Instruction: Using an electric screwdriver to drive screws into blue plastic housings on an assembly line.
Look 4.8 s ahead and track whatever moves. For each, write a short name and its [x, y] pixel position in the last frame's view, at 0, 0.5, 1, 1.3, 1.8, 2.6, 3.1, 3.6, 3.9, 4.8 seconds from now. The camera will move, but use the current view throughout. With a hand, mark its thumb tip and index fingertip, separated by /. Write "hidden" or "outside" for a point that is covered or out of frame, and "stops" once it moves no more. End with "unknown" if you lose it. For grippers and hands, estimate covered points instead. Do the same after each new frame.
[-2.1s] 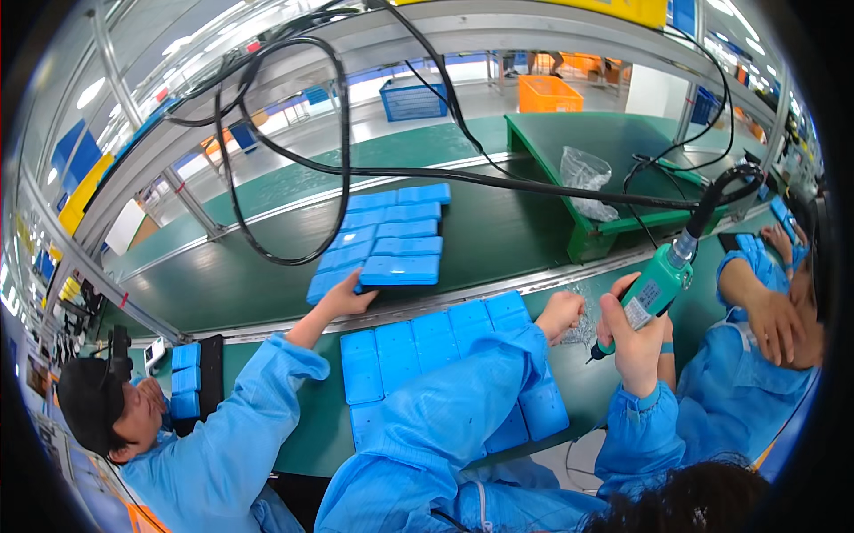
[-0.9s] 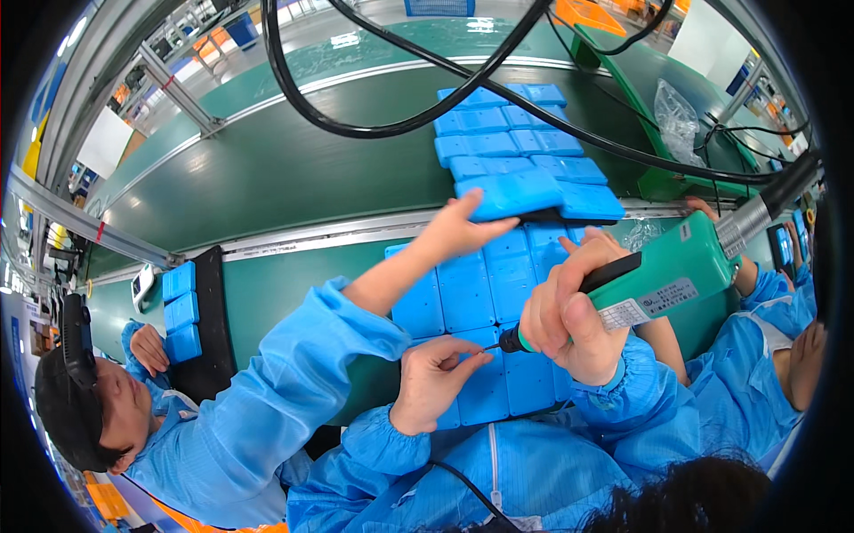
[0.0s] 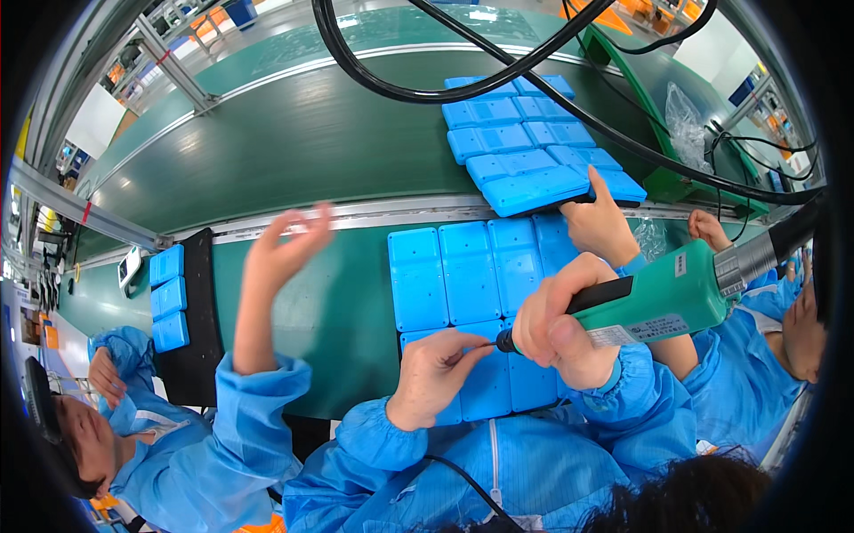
green electric screwdriver: [654, 298] [650, 256] [594, 256] [582, 248] [579, 246] [569, 238] [585, 289] [575, 265] [539, 230] [477, 247]
left hand: [485, 352]/[481, 344] [429, 322]/[450, 312] [406, 332]/[419, 346] [406, 337]/[419, 356] [413, 343]/[426, 357] [431, 341]/[430, 349] [444, 343]/[438, 336] [415, 337]/[413, 316] [374, 339]/[390, 323] [375, 320]/[383, 342]
right hand: [543, 322]/[552, 302] [575, 263]/[568, 252] [504, 249]/[523, 244] [495, 247]/[514, 242] [489, 245]/[508, 242] [473, 254]/[492, 243] [488, 324]/[492, 298] [459, 296]/[472, 276] [451, 244]/[466, 237] [393, 274]/[408, 262]

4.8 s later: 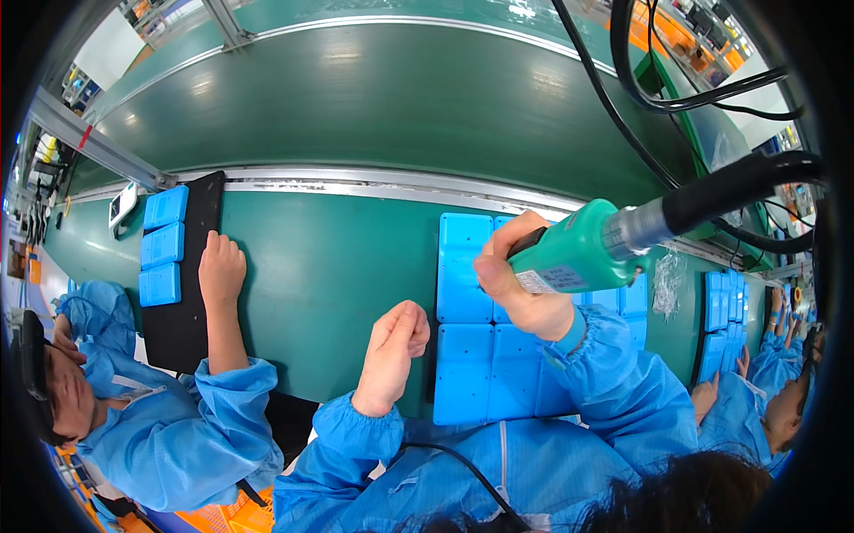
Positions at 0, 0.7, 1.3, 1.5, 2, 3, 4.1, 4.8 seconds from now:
green electric screwdriver: [574, 253] [628, 317] [618, 315] [585, 318] [565, 313] [629, 301] [714, 294] [640, 309]
left hand: [416, 306]/[421, 331] [455, 339]/[449, 331] [382, 294]/[389, 265] [395, 265]/[410, 252] [475, 233]/[488, 239] [482, 253]/[483, 259] [473, 307]/[479, 316] [427, 301]/[445, 297]
right hand: [474, 263]/[496, 253] [515, 349]/[524, 314] [499, 338]/[513, 308] [467, 329]/[486, 308] [456, 328]/[471, 306] [551, 305]/[545, 286] [650, 306]/[626, 279] [555, 311]/[560, 297]

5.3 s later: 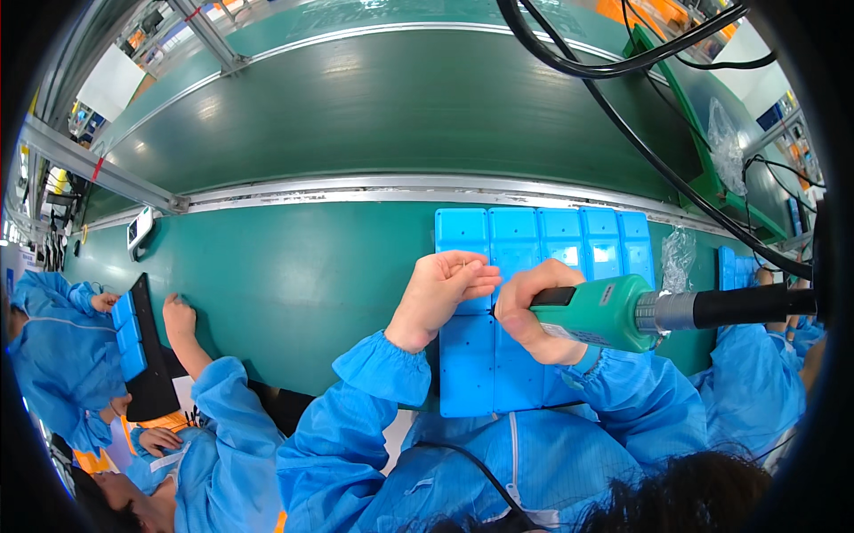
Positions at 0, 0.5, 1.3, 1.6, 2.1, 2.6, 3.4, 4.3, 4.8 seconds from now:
green electric screwdriver: [600, 312] [588, 288] [699, 281] [686, 290] [641, 304] [640, 296] [611, 301] [743, 299] [743, 298]
left hand: [481, 261]/[489, 262] [470, 249]/[485, 275] [506, 325]/[505, 316] [505, 329]/[508, 310] [439, 271]/[454, 262] [501, 238]/[509, 253] [544, 243]/[536, 253] [527, 309]/[535, 310] [526, 304]/[530, 317]
right hand: [500, 316]/[516, 300] [494, 312]/[514, 284] [626, 300]/[612, 279] [599, 311]/[597, 288] [540, 309]/[555, 290] [540, 305]/[556, 283] [510, 309]/[526, 295] [706, 293]/[679, 285] [687, 296]/[676, 289]

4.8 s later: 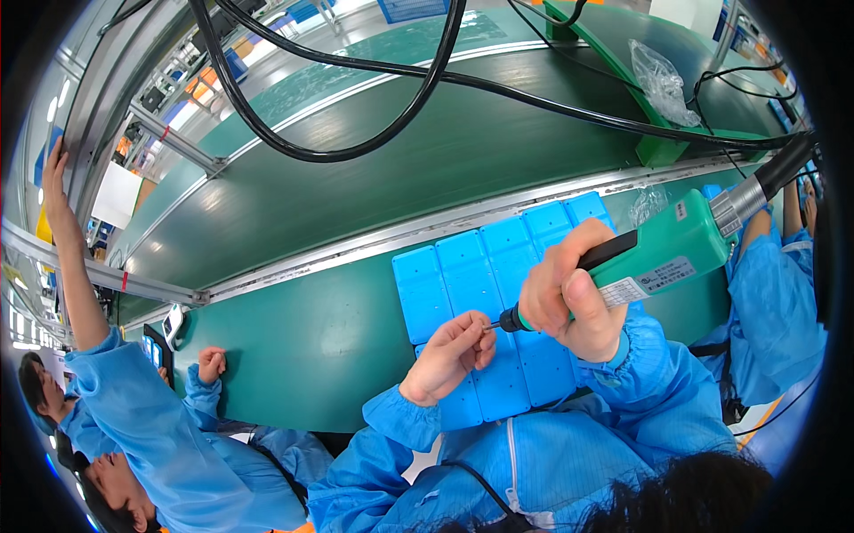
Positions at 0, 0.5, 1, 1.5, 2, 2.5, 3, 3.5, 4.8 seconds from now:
green electric screwdriver: [660, 253] [641, 269] [657, 266] [608, 278] [585, 296] [591, 277] [667, 251] [670, 253] [576, 311]
left hand: [478, 319]/[487, 330] [483, 321]/[493, 330] [464, 311]/[481, 322] [448, 294]/[458, 303] [483, 259]/[490, 267] [479, 264]/[487, 274] [490, 306]/[498, 318] [483, 310]/[501, 311] [528, 248]/[529, 253]
right hand: [567, 280]/[567, 273] [542, 298]/[549, 282] [568, 292]/[572, 278] [527, 296]/[536, 283] [500, 312]/[514, 297] [515, 302]/[525, 282] [597, 272]/[579, 262] [594, 275]/[585, 263] [492, 322]/[511, 306]

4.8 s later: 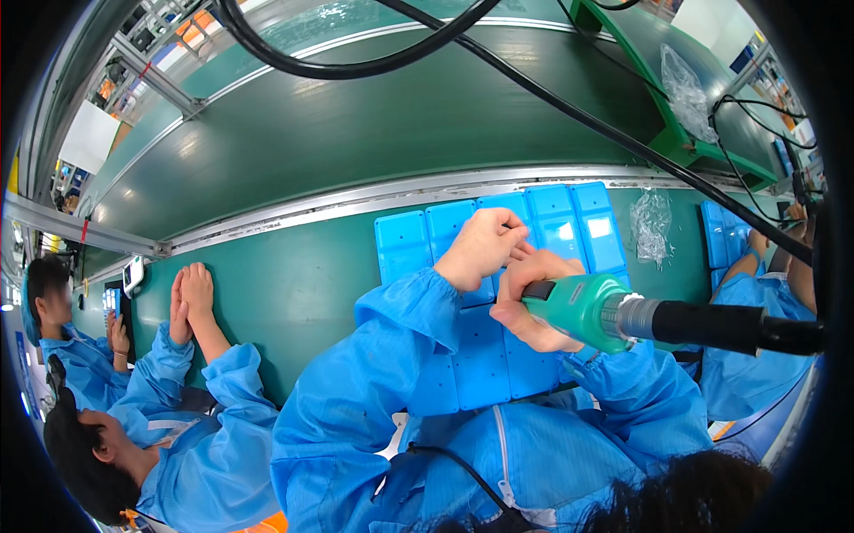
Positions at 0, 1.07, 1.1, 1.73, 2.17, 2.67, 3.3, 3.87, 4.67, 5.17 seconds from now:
green electric screwdriver: [584, 309] [755, 300] [752, 298] [733, 295] [681, 288] [677, 286] [646, 304] [657, 253] [803, 299] [800, 308]
left hand: [528, 230]/[526, 235] [527, 284]/[531, 304] [527, 284]/[531, 304] [523, 274]/[518, 258] [517, 281]/[529, 243] [517, 279]/[529, 244] [518, 282]/[528, 244] [516, 280]/[526, 242] [633, 229]/[635, 224] [635, 244]/[635, 241]
right hand: [490, 309]/[514, 294] [702, 312]/[678, 282] [700, 313]/[677, 282] [670, 301]/[659, 277] [605, 281]/[608, 269] [604, 281]/[609, 270] [558, 294]/[576, 278] [597, 263]/[604, 251] [777, 283]/[764, 271] [779, 286]/[770, 279]

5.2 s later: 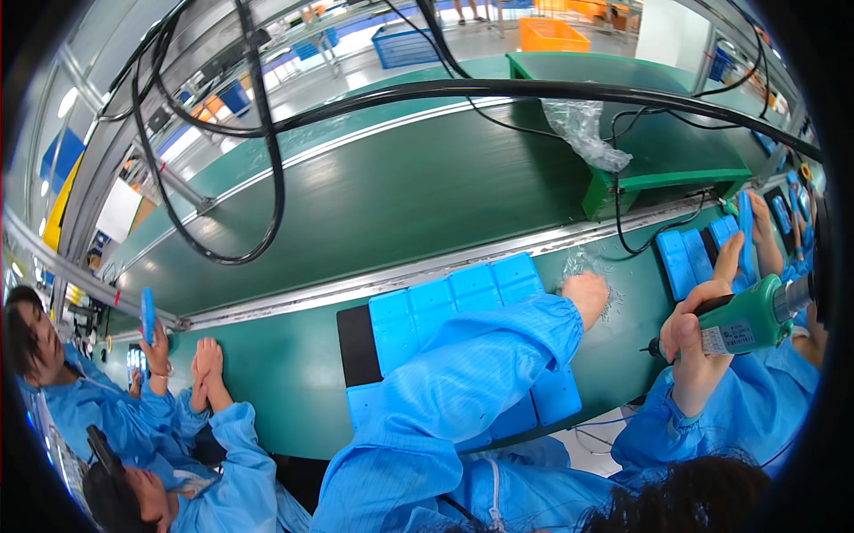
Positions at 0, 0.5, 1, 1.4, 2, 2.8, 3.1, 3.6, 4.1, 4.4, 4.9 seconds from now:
green electric screwdriver: [737, 321] [732, 314] [733, 322] [732, 314] [655, 304] [639, 316] [619, 304] [566, 320] [543, 332] [525, 323] [519, 325]
left hand: [588, 297]/[589, 293] [605, 281]/[609, 287] [612, 272]/[618, 280] [530, 276]/[522, 300] [486, 404]/[493, 392] [475, 410]/[495, 411] [429, 398]/[449, 392] [384, 377]/[403, 378] [412, 337]/[423, 346] [510, 274]/[514, 290] [518, 287]/[519, 295]
right hand: [685, 310]/[687, 302] [680, 309]/[686, 303] [677, 312]/[690, 308] [666, 314]/[671, 305] [586, 336]/[577, 331] [595, 346]/[575, 338] [566, 319]/[559, 311] [490, 329]/[503, 318] [468, 340]/[482, 326] [456, 335]/[468, 324] [457, 336]/[466, 325]

